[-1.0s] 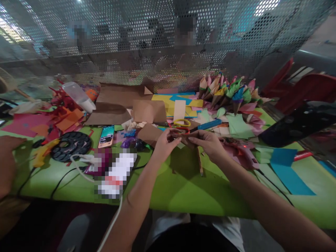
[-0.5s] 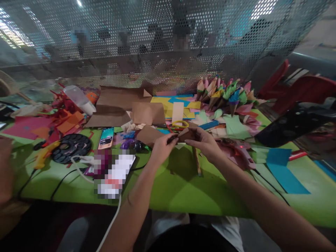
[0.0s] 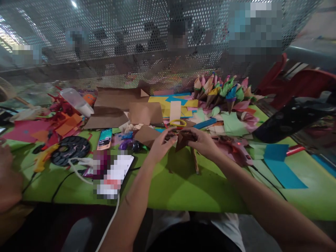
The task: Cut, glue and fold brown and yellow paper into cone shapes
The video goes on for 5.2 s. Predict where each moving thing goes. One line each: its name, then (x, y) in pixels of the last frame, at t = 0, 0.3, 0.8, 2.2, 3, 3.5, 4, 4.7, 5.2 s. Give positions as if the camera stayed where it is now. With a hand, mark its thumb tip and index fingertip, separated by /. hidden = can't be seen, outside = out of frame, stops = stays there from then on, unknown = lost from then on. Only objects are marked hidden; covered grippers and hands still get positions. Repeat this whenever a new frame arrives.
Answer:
folded brown paper piece: (182, 141) (184, 149) (179, 164) (182, 162) (180, 167) (180, 168) (180, 168) (180, 162) (181, 165)
left hand: (178, 137)/(178, 130) (182, 144)/(181, 141) (171, 170)/(175, 159) (177, 180)/(180, 165) (182, 194)/(182, 172) unknown
right hand: (187, 144)/(179, 133) (186, 149)/(176, 135) (178, 157)/(168, 151) (190, 162)/(184, 158) (233, 166)/(227, 158) (136, 199)/(134, 197) unknown

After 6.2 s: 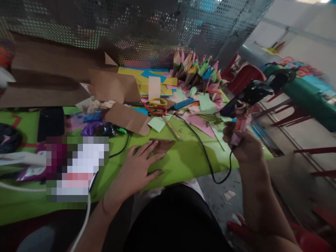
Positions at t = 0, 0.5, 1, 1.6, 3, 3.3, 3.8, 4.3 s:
pink hot glue gun: (240, 126) (214, 133) (195, 141) (195, 142) (195, 141) (192, 145) stops
right hand: (233, 131)/(232, 124) (209, 143)/(205, 137) (193, 148)/(188, 145) (193, 149)/(189, 146) (192, 149)/(189, 146) (191, 152)/(188, 151) stops

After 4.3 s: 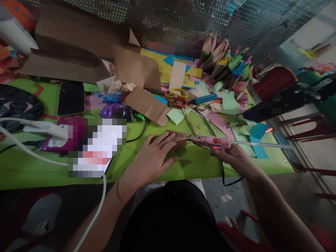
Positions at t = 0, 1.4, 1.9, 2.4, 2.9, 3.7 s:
pink hot glue gun: (214, 143) (213, 143) (210, 151) (208, 154) (210, 150) (214, 143)
left hand: (178, 159)/(178, 144) (172, 154)/(175, 146) (169, 154)/(177, 144) (168, 155)/(175, 147) (167, 155)/(175, 146) (170, 154)/(176, 144)
right hand: (209, 150)/(203, 146) (207, 152)/(200, 146) (206, 158)/(201, 158) (205, 162)/(198, 157) (205, 159)/(198, 154) (209, 151)/(205, 149)

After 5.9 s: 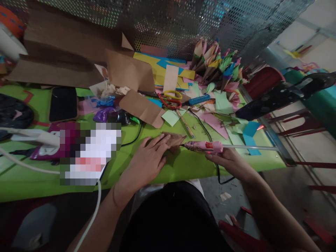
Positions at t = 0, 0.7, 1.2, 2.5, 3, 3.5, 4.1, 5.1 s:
pink hot glue gun: (207, 147) (229, 126) (225, 128) stops
left hand: (164, 156)/(170, 147) (168, 147)/(171, 144) (168, 138)/(171, 136) (163, 148)/(171, 142) (161, 148)/(168, 144) (160, 147)/(166, 144) (160, 148)/(167, 144) (159, 148)/(167, 142)
right hand: (202, 155)/(197, 150) (228, 130)/(228, 131) (232, 141)/(228, 141) (182, 158)/(177, 145) (181, 157)/(177, 142) (179, 157)/(173, 142) (177, 158)/(171, 145) (177, 158)/(173, 147)

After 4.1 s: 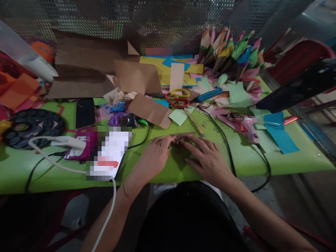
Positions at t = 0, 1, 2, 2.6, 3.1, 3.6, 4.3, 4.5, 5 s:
right hand: (187, 157)/(181, 144) (187, 157)/(183, 146) (191, 157)/(187, 140) (191, 156)/(187, 138) (190, 155)/(185, 137) (189, 155)/(184, 139) (189, 154)/(184, 136) stops

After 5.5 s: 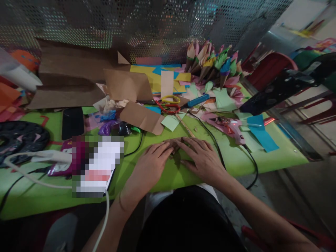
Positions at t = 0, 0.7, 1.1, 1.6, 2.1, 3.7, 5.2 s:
folded brown paper piece: (175, 144) (175, 144) (174, 144) (174, 145) (177, 142) (194, 116) (191, 133)
left hand: (163, 159)/(174, 148) (163, 159)/(174, 149) (164, 159)/(173, 149) (163, 155)/(167, 148) (174, 148)/(170, 145) (190, 122)/(183, 132) (190, 136)/(193, 133)
right hand: (183, 159)/(177, 142) (182, 160)/(178, 144) (179, 162)/(174, 146) (184, 147)/(175, 137) (183, 148)/(177, 138) (196, 115)/(195, 118) unknown

